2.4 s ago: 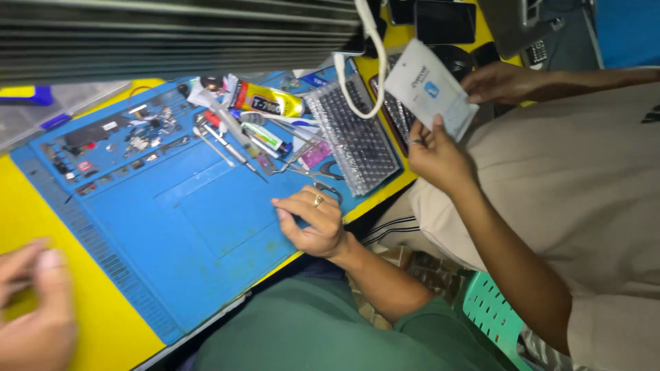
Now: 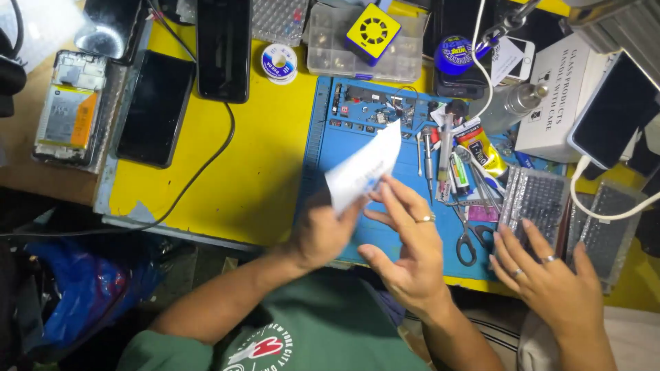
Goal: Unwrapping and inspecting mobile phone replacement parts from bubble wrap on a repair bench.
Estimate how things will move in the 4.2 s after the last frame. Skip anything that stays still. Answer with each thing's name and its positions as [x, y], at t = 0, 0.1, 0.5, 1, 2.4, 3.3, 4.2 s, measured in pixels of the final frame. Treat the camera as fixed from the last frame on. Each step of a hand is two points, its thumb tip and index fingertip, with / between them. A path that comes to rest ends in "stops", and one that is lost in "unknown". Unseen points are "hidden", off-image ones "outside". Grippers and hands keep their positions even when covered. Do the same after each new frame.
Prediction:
white Evercell battery pouch: [363, 168] [341, 165] [282, 148] [286, 136] [267, 146] stops
black smartphone in dark case: [224, 46] [224, 46] [224, 46] [224, 46] [233, 25] [234, 23] hidden
left hand: [363, 204]/[359, 191] [330, 185]/[318, 182] [278, 159]/[255, 119] [302, 164]/[284, 122] [250, 61]/outside [324, 121]/[332, 104] [374, 206]/[378, 206]
right hand: [504, 241]/[471, 215] [363, 238]/[370, 200] [375, 225]/[369, 216] [377, 219]/[370, 211] [380, 222]/[374, 216] [385, 216]/[381, 210] [394, 223]/[393, 222]

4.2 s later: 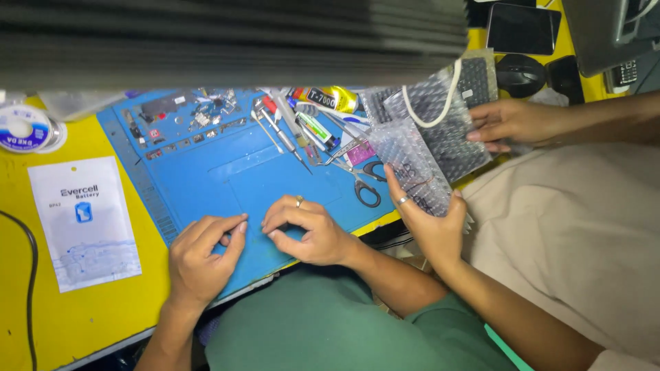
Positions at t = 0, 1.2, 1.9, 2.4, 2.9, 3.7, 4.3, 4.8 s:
left hand: [241, 222]/[245, 221] [223, 234]/[226, 229] [275, 289]/[283, 274] [281, 286]/[282, 272] [277, 280]/[277, 268] [268, 270]/[260, 259] [284, 252]/[289, 244] [385, 183]/[393, 129]
right hand: [267, 229]/[264, 231] [274, 222]/[280, 224] [289, 283]/[301, 295] [289, 277]/[302, 287] [288, 277]/[305, 288] [276, 267]/[300, 283] [296, 273]/[320, 285] [334, 344]/[349, 343]

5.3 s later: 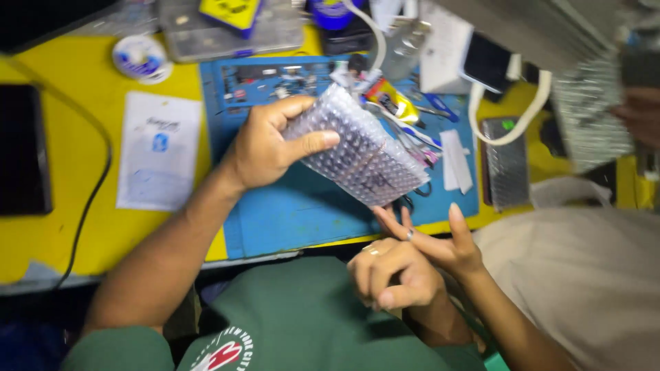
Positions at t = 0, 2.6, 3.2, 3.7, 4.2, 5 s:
stack of bubble-wrapped phone screens: [356, 147] [206, 170] outside [0, 290] [197, 179] [262, 183]
bubble-wrapped screen marked 12C: hidden [202, 144] [46, 171] [52, 214] [75, 207] [65, 240]
bubble-wrapped phone screen: hidden [406, 148] [348, 168] [216, 181] [277, 150] [321, 149]
left hand: [337, 140]/[335, 114] [240, 171]/[231, 138] [112, 211]/[88, 162] [115, 233]/[83, 215] [58, 223]/[56, 201] [44, 212]/[87, 197]
right hand: [454, 198]/[389, 198] [450, 180]/[443, 180] [347, 185]/[361, 142] [212, 204]/[223, 186] [267, 169]/[280, 125] [307, 179]/[327, 123]

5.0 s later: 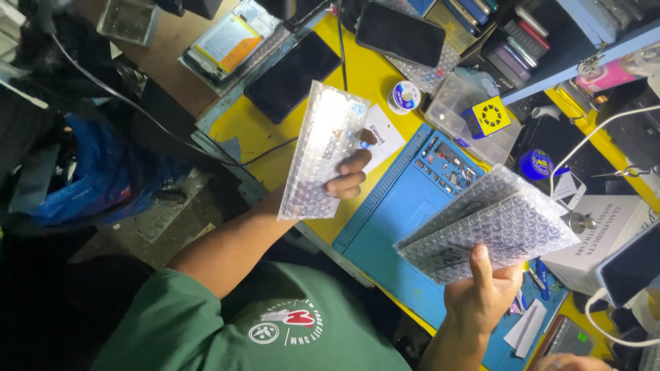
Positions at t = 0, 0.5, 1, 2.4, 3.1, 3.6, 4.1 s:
stack of bubble-wrapped phone screens: [487, 227] [473, 237] [456, 259] [445, 236] [442, 219] [446, 221] [436, 215]
bubble-wrapped screen marked 12C: [323, 151] [366, 177] [395, 203] hidden hidden hidden hidden
bubble-wrapped phone screen: [500, 235] [479, 248] [462, 269] hidden hidden hidden hidden
black power cable: [268, 153] [268, 153] [268, 153] [268, 153] [288, 140] [111, 145] [21, 46]
left hand: [328, 128]/[371, 144] [368, 147]/[392, 156] [408, 169]/[394, 164] [416, 249]/[415, 209] [375, 153]/[372, 141] [243, 87]/[249, 72] [154, 45]/[166, 24]
right hand: [479, 245]/[512, 223] [470, 252]/[484, 234] [462, 268]/[474, 245] [411, 247]/[458, 239] [429, 247]/[461, 225] [432, 248]/[467, 230] [425, 240]/[450, 217]

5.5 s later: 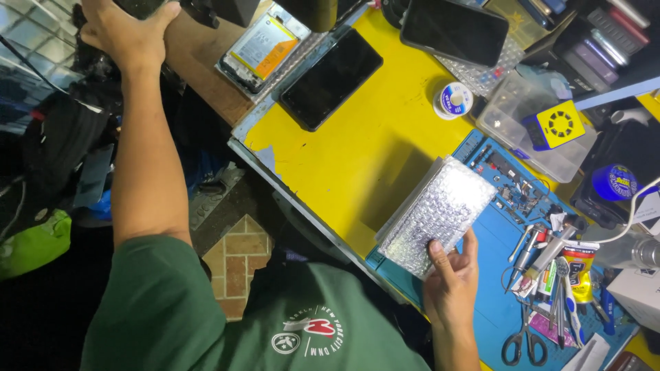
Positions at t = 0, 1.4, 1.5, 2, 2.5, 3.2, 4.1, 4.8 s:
black smartphone: [331, 79] [331, 79] [331, 79] [344, 74] [353, 102] [344, 104] [358, 102] [319, 130]
opened phone with exposed battery: [264, 49] [280, 43] [278, 42] [277, 50] [277, 50] [283, 43] [299, 73] [299, 73]
left hand: [175, 2]/outside [281, 81]/[264, 8] [282, 80]/[265, 9] [347, 109]/[326, 64] [361, 129]/[345, 75] [294, 82]/[267, 16] [365, 138]/[345, 78] [323, 167]/[295, 104]
right hand: [431, 246]/[466, 220] [433, 248]/[456, 220] [433, 248]/[456, 220] [436, 251]/[457, 220] [439, 255]/[458, 224] stops

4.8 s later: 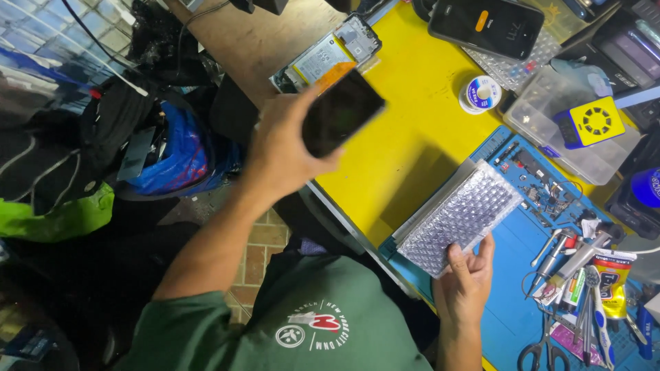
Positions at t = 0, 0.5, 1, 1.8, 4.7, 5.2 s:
black smartphone: [338, 115] [254, 28] [258, 29] [258, 29] hidden hidden
opened phone with exposed battery: [324, 64] [324, 64] [336, 57] [399, 100] hidden hidden
left hand: [340, 152]/[317, 89] [262, 48]/[232, 9] [337, 96]/[312, 32] [432, 188]/[423, 138] [425, 246]/[439, 240] unknown
right hand: [452, 249]/[475, 219] [451, 247]/[474, 220] [449, 245]/[472, 219] [451, 238]/[486, 213] [501, 298]/[497, 285] [514, 318]/[524, 313]

